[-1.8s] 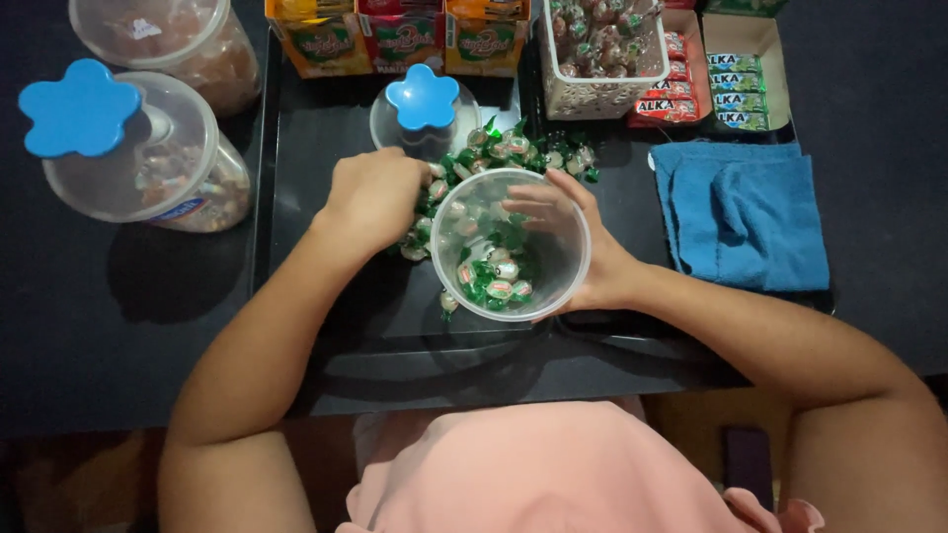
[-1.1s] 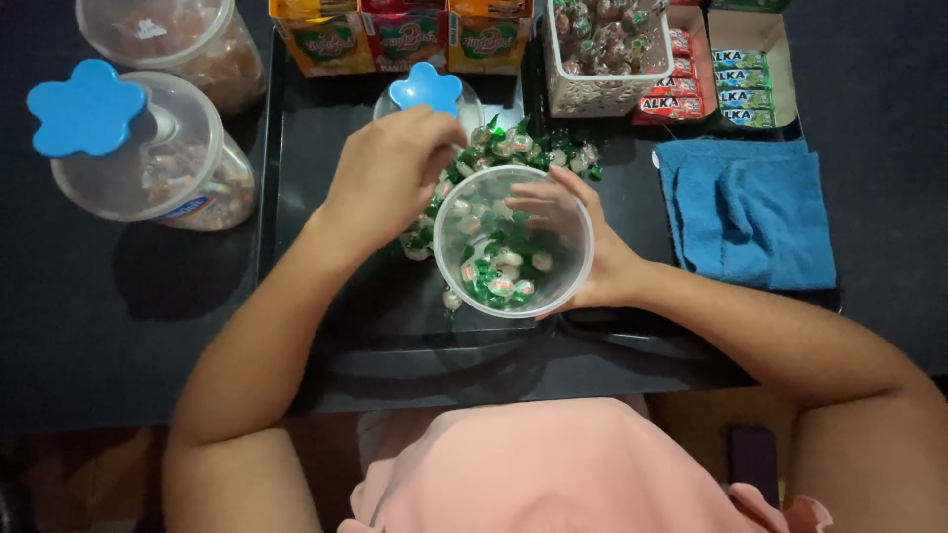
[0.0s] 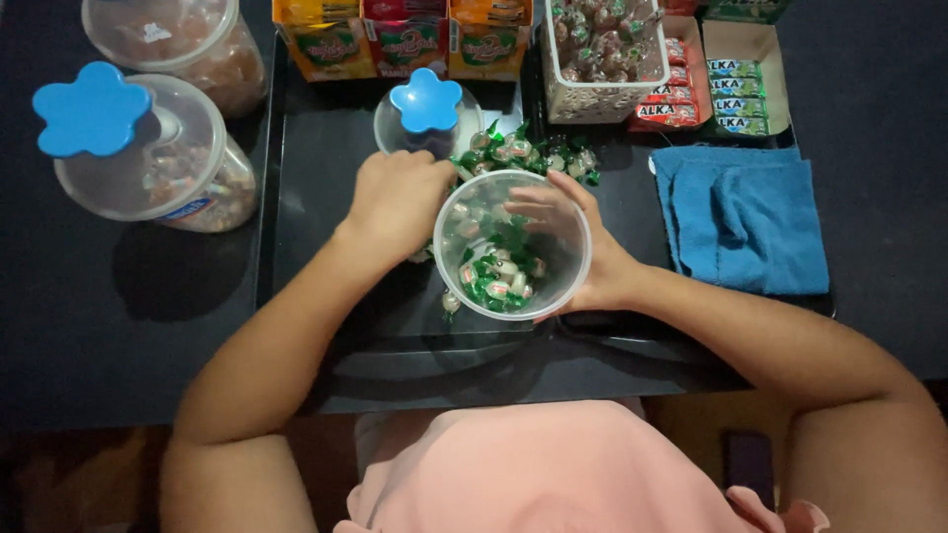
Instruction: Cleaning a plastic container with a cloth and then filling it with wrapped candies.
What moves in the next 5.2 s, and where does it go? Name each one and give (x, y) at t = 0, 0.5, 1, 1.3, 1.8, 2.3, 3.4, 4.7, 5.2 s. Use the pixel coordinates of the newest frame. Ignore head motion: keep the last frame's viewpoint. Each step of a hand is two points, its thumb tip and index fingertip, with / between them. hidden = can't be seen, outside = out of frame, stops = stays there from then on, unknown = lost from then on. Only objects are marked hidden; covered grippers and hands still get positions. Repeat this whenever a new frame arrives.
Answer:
left hand: (440, 194)/(438, 191) (455, 161)/(457, 141) (458, 207)/(450, 209) (465, 208)/(453, 204) (477, 161)/(485, 158) (473, 210)/(471, 197) (457, 203)/(445, 204) (475, 173)/(470, 185) (477, 231)/(470, 231)

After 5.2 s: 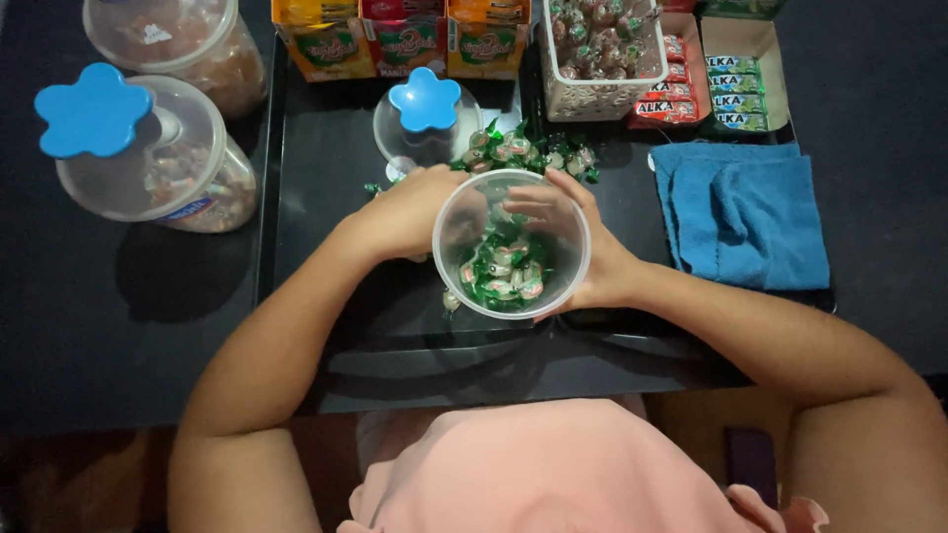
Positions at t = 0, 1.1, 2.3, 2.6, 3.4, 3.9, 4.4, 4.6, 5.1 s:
green wrapped candy: hidden hidden hidden hidden (432, 197) (441, 134) (492, 191) hidden hidden
left hand: (477, 229)/(469, 229) (383, 204)/(382, 184) (436, 197)/(424, 185) (460, 160)/(471, 132) (421, 202)/(425, 192) (440, 148)/(439, 135) (496, 205)/(494, 193) (494, 190)/(498, 177) (459, 202)/(454, 200)

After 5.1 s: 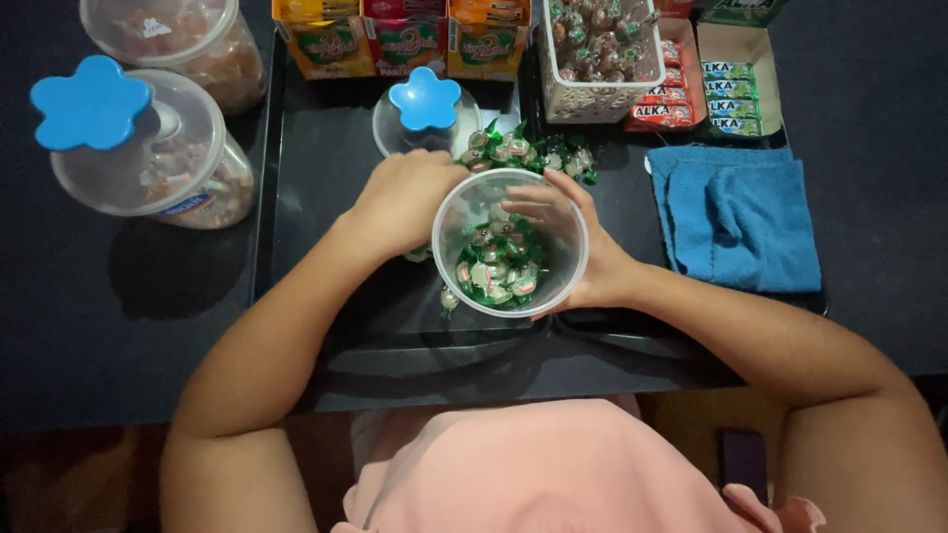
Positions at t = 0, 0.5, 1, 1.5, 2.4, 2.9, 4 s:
green wrapped candy: hidden hidden hidden hidden (413, 240) (423, 221) hidden
left hand: (459, 203)/(455, 201) (453, 191)/(446, 189) (486, 168)/(493, 160) (429, 265)/(420, 241) (428, 193)/(425, 179) (412, 223)/(408, 213) (445, 277)/(424, 250)

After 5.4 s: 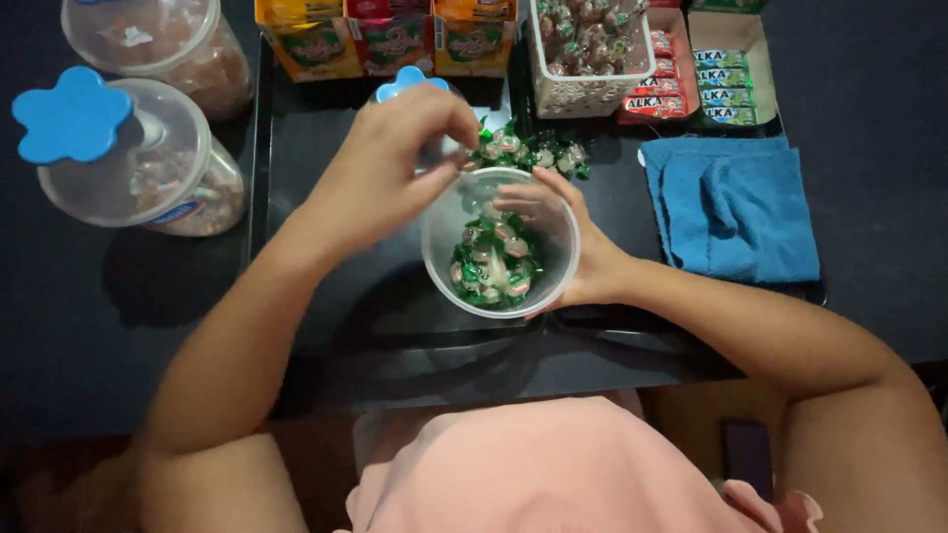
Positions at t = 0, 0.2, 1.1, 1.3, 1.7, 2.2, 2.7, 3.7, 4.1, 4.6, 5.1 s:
left hand: (459, 162)/(469, 154) (459, 150)/(464, 142) (485, 152)/(495, 155) (466, 169)/(461, 164) (460, 164)/(456, 149) (486, 153)/(493, 143) (483, 146)/(497, 133) (471, 153)/(477, 133) (481, 172)/(484, 166) (489, 177)/(484, 169) (498, 144)/(494, 150)

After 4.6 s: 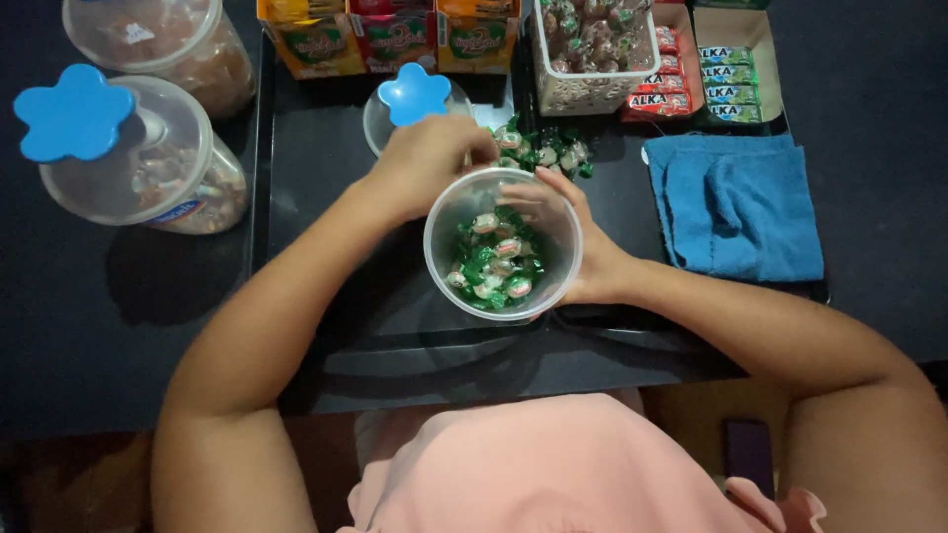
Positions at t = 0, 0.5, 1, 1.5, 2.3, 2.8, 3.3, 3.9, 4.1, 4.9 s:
left hand: (492, 176)/(486, 168) (501, 142)/(497, 148) (476, 178)/(464, 182) (449, 146)/(446, 130) (481, 255)/(492, 148) (480, 324)/(460, 168) (483, 317)/(458, 187) stops
right hand: (537, 317)/(542, 165) (533, 316)/(539, 173) (536, 318)/(540, 167) (532, 314)/(538, 174) (539, 320)/(540, 171) (586, 166)/(576, 136) (581, 182)/(580, 167) (582, 189)/(564, 155) (557, 182)/(547, 168) (577, 153)/(563, 133)

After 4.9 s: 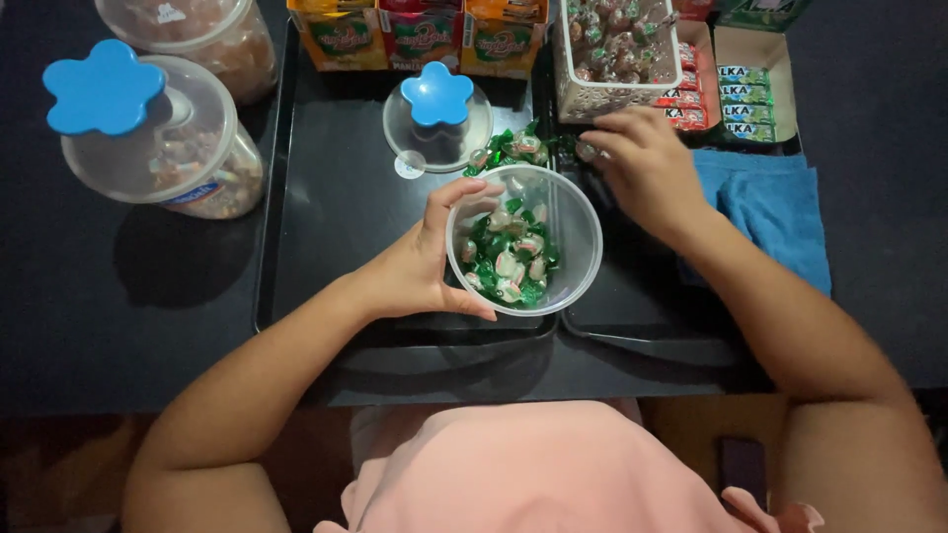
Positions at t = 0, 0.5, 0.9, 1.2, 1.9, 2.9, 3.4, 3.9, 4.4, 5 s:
green wrapped candy: hidden hidden hidden hidden hidden (523, 144) (566, 136) hidden hidden hidden
right hand: (598, 161)/(587, 140) (614, 168)/(610, 181) (608, 178)/(594, 179) (609, 173)/(606, 162) (539, 227)/(530, 218) (531, 212)/(518, 191) (590, 190)/(557, 159) (534, 219)/(523, 189) (547, 220)/(540, 207) (585, 180)/(571, 162)

